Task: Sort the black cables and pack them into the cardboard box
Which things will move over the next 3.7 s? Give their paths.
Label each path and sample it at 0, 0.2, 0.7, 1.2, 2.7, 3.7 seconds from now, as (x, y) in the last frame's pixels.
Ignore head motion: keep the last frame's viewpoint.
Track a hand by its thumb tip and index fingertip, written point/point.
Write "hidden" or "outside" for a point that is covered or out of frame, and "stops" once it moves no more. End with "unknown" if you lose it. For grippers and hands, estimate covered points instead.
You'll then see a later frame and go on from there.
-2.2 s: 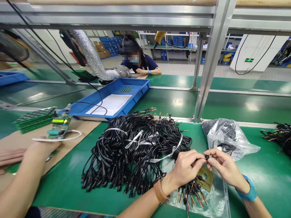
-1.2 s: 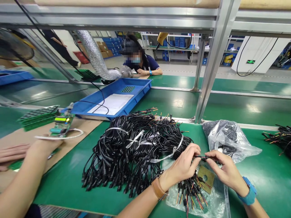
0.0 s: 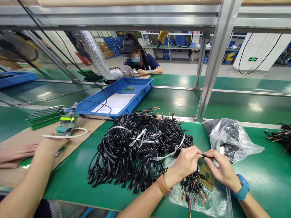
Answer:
single black cable with colored wire ends: (202, 156) (202, 156) (203, 156) (203, 157) (191, 145) hidden
left hand: (200, 154)/(201, 159) (199, 155)/(201, 161) (201, 155)/(203, 159) (201, 155)/(203, 161) (191, 145)/(192, 147) (179, 156)/(179, 153)
right hand: (207, 159)/(205, 159) (205, 160)/(203, 160) (207, 159)/(207, 158) (205, 160)/(204, 160) (227, 145)/(224, 144) (193, 143)/(195, 134)

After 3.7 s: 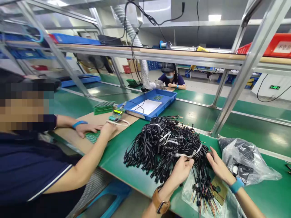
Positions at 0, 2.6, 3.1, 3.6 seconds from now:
large tied bundle of black cables: (167, 147) hidden (222, 190) (222, 190)

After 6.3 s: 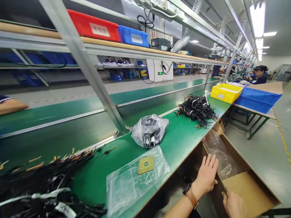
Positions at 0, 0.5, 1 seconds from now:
large open cardboard box: (236, 176) (216, 173) (215, 173)
clear plastic liner bag: (219, 153) (197, 166) (193, 168)
left hand: (216, 182)/(217, 160) (195, 180)/(194, 184) (203, 192)/(198, 191)
right hand: (225, 193)/(223, 194) (207, 202)/(209, 204) (195, 156)/(197, 155)

